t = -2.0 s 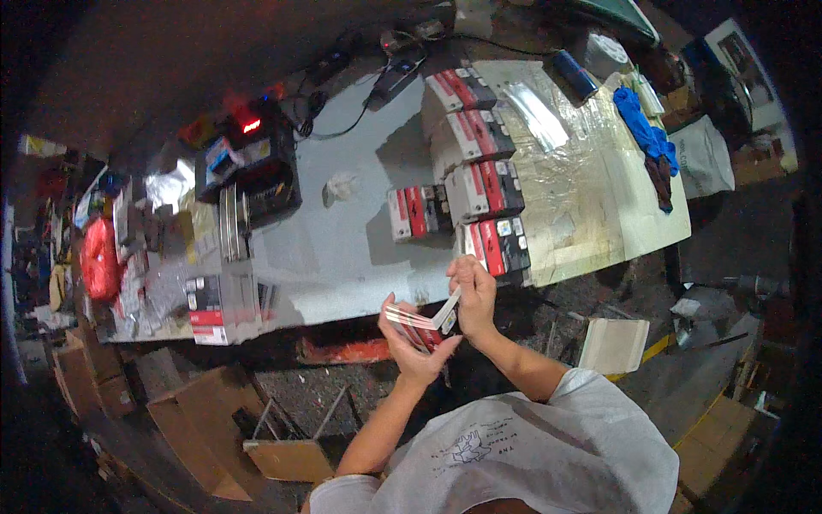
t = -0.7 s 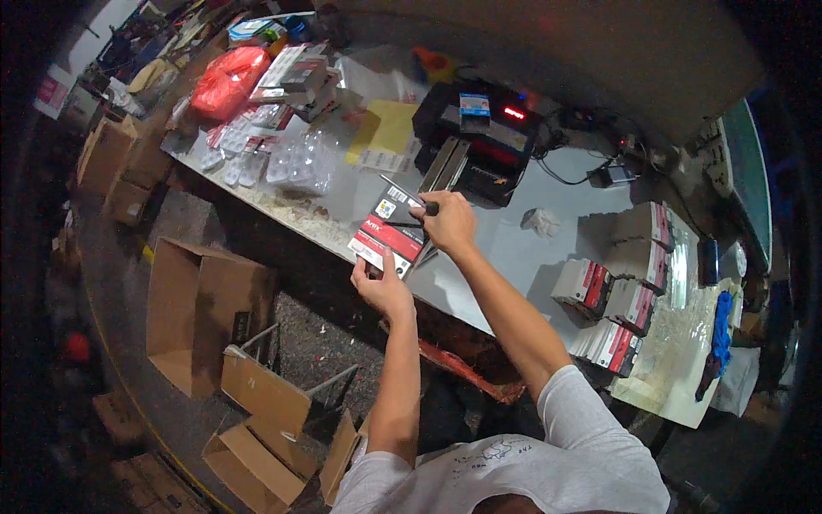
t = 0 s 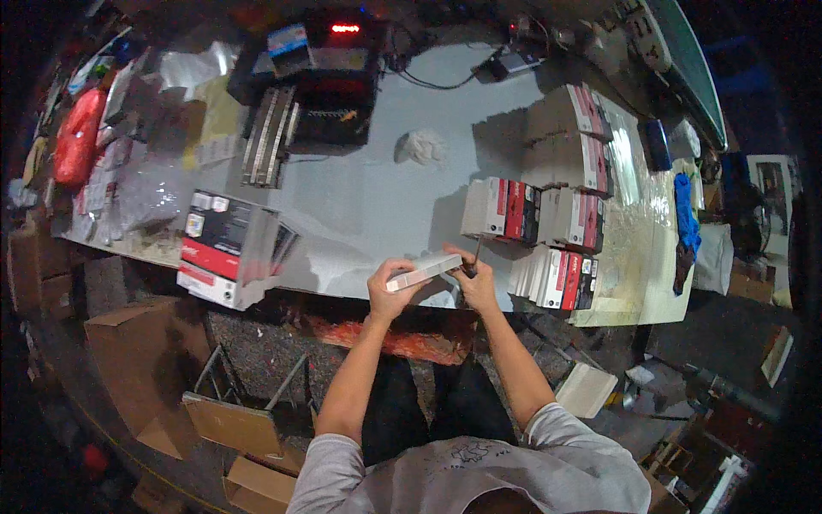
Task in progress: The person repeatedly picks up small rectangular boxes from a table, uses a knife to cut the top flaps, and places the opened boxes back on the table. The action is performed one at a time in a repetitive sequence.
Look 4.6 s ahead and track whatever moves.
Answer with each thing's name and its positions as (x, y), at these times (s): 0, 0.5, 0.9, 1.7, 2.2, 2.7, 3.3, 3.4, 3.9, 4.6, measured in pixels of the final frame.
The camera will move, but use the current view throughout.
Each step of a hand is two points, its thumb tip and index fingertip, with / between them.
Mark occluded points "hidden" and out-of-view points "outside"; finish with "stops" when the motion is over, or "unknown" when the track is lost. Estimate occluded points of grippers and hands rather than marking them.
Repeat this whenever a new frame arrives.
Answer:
thin knife with black handle: (473, 258) (472, 270) (461, 322) (443, 327) stops
bundle of flat red, black and white boxes: (424, 272) (429, 271) (428, 306) (431, 304) (432, 309) stops
left hand: (425, 279)/(409, 267) (436, 273)/(414, 271) (415, 289)/(412, 298) (419, 289)/(413, 301) (421, 293)/(415, 305) (415, 298)/(408, 311) stops
right hand: (451, 268)/(449, 251) (452, 274)/(459, 248) (459, 335)/(473, 323) (446, 343)/(456, 335) (462, 341)/(474, 333) (455, 345)/(466, 336) stops

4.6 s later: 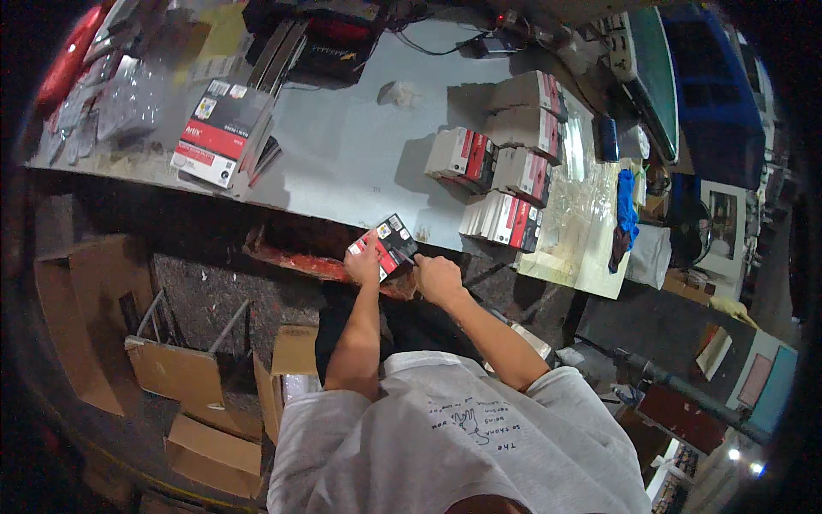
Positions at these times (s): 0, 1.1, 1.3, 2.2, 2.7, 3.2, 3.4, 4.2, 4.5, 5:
thin knife with black handle: (406, 256) (444, 221) (414, 220) (500, 252) (507, 243) (509, 248) (407, 193) (248, 83) (251, 87) (336, 126)
bundle of flat red, black and white boxes: (384, 248) (396, 252) (406, 253) (472, 303) (443, 199) (473, 151) stops
bundle of flat red, black and white boxes: (217, 132) (217, 132) (217, 132) (217, 132) (217, 132) (217, 132) (217, 132) (218, 132) (217, 134) (253, 158)
left hand: (374, 230)/(367, 246) (396, 248)/(379, 254) (407, 246)/(379, 260) (461, 278)/(447, 258) (451, 195)/(418, 171) (477, 154)/(431, 122) (363, 197)/(333, 185) (206, 178)/(194, 184) (214, 167)/(203, 173) (245, 198)/(218, 198)
right hand: (413, 270)/(422, 266) (447, 224)/(440, 221) (465, 222)/(428, 236) (511, 261)/(483, 272) (503, 242)/(491, 249) (500, 244)/(494, 242) (412, 206)/(410, 194) (259, 103)/(262, 86) (251, 104)/(256, 89) (305, 156)/(304, 133)

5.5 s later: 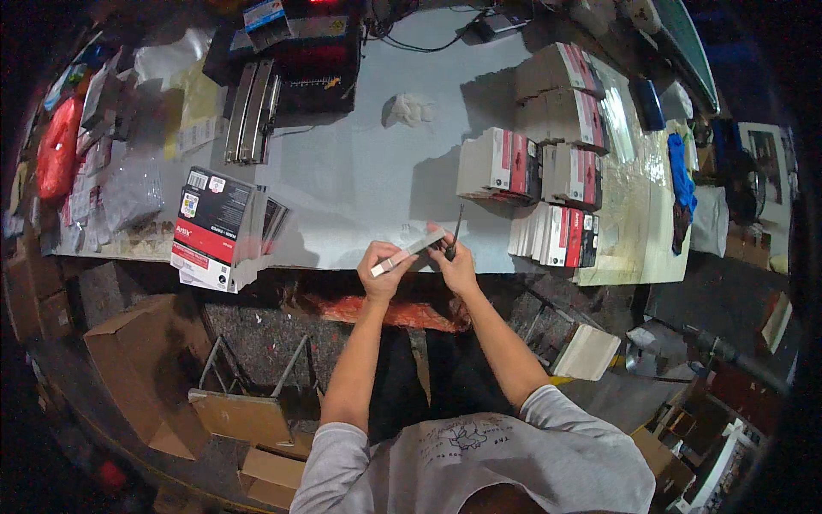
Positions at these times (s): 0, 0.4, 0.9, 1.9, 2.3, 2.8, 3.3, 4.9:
thin knife with black handle: (455, 236) (472, 282) (439, 296) (432, 296) (441, 296) (441, 288) (441, 292) (493, 337)
bundle of flat red, black and white boxes: (407, 252) (415, 269) (419, 267) (419, 272) (429, 275) (419, 276) (423, 277) (481, 413)
left hand: (414, 256)/(395, 258) (402, 251)/(396, 259) (406, 252)/(399, 261) (404, 258)/(400, 268) (416, 260)/(408, 273) (404, 264)/(400, 276) (407, 267)/(405, 278) (448, 388)/(464, 361)
right hand: (431, 251)/(431, 229) (462, 293)/(473, 285) (450, 309)/(454, 295) (441, 310)/(448, 304) (438, 302)/(449, 298) (454, 302)/(463, 293) (456, 304)/(465, 297) (532, 363)/(478, 345)

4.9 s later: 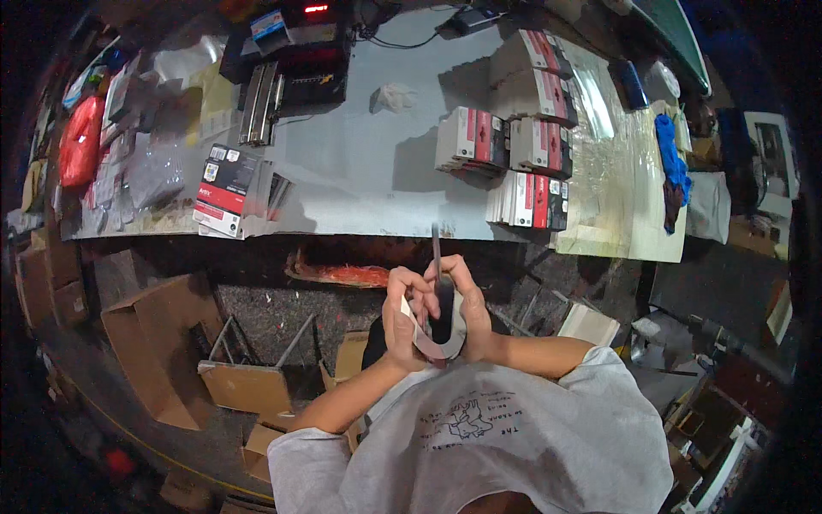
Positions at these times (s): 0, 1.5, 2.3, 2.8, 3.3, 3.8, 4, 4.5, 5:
thin knife with black handle: (438, 263) (232, 153) (442, 214) (472, 234) (416, 256) (413, 247) (422, 255) stops
bundle of flat red, black and white boxes: (437, 342) (483, 140) stops
bundle of flat red, black and white boxes: (225, 188) (221, 192) (398, 221) (393, 230) (406, 238) (413, 238) (415, 242) (405, 246) (406, 245)
left hand: (395, 301)/(420, 292) (232, 209)/(209, 225) (402, 225)/(387, 219) (387, 223)/(386, 229) (395, 229)/(393, 239) (406, 230)/(402, 240) (406, 231)/(405, 242) (394, 236)/(394, 244) (393, 236)/(397, 247)
right hand: (468, 282)/(431, 276) (254, 164)/(257, 144) (427, 226)/(422, 207) (445, 242)/(454, 234) (426, 270)/(430, 256) (412, 259)/(422, 260) (425, 266)/(434, 262) (436, 270)/(441, 257) (427, 263)/(437, 264)

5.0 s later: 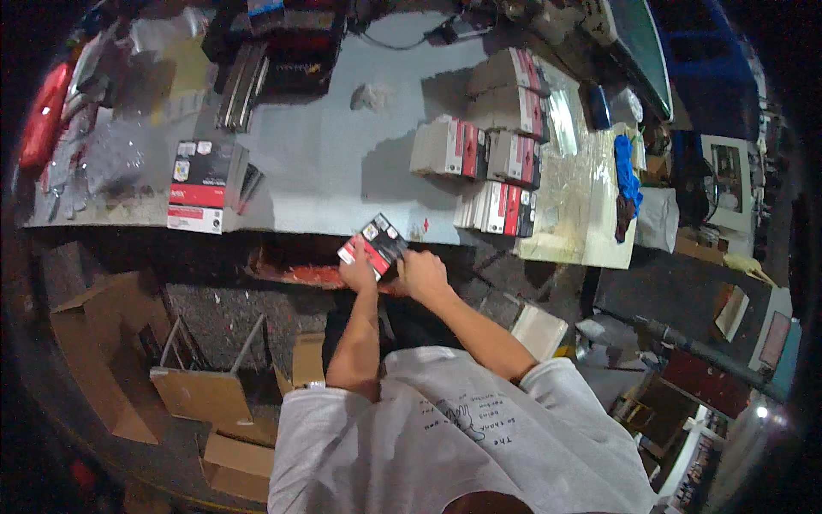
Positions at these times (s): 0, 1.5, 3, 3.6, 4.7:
thin knife with black handle: (397, 254) (405, 237) hidden (204, 150) (404, 204)
bundle of flat red, black and white boxes: (374, 247) (391, 278) (464, 140) (466, 148) (466, 148)
bundle of flat red, black and white boxes: (199, 186) (199, 186) (199, 186) (203, 187) (357, 209)
left hand: (360, 237)/(361, 248) (390, 272)/(375, 274) (476, 144)/(425, 122) (209, 205)/(193, 224) (366, 220)/(345, 209)
right hand: (399, 265)/(407, 266) (427, 252)/(421, 246) (515, 213)/(506, 214) (213, 163)/(217, 138) (380, 215)/(385, 193)

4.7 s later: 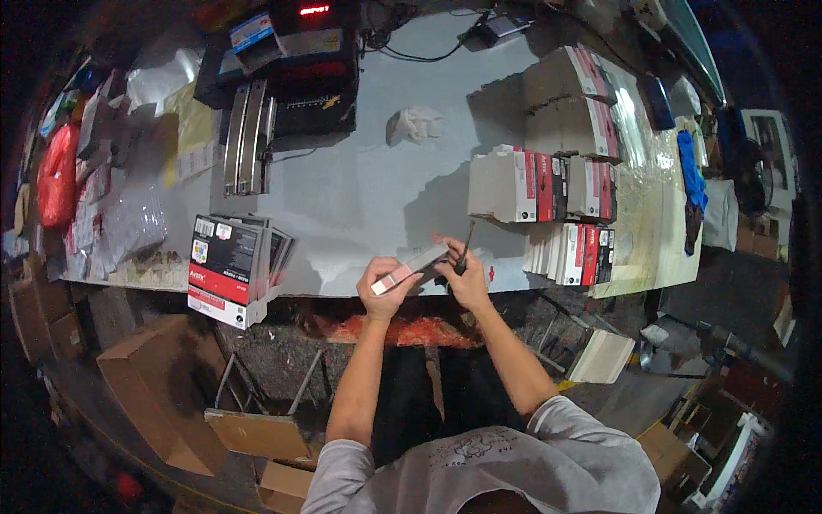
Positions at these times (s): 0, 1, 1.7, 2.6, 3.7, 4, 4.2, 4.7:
thin knife with black handle: (464, 252) (471, 318) (444, 315) (435, 314) (445, 317) (453, 311) (454, 310) (465, 319)
bundle of flat red, black and white boxes: (410, 267) (411, 279) (425, 289) (434, 287) (433, 303) stops
left hand: (422, 277)/(396, 268) (401, 265)/(388, 267) (412, 273)/(403, 278) (419, 282)/(413, 292) (422, 288)/(415, 300) (420, 285)/(412, 299) (421, 286)/(415, 300) (424, 289)/(419, 298)
right hand: (437, 267)/(441, 240) (481, 314)/(483, 290) (459, 333)/(461, 316) (441, 325)/(447, 316) (446, 336)/(463, 327) (462, 326)/(472, 319) (459, 327)/(471, 321) (477, 330)/(484, 313)

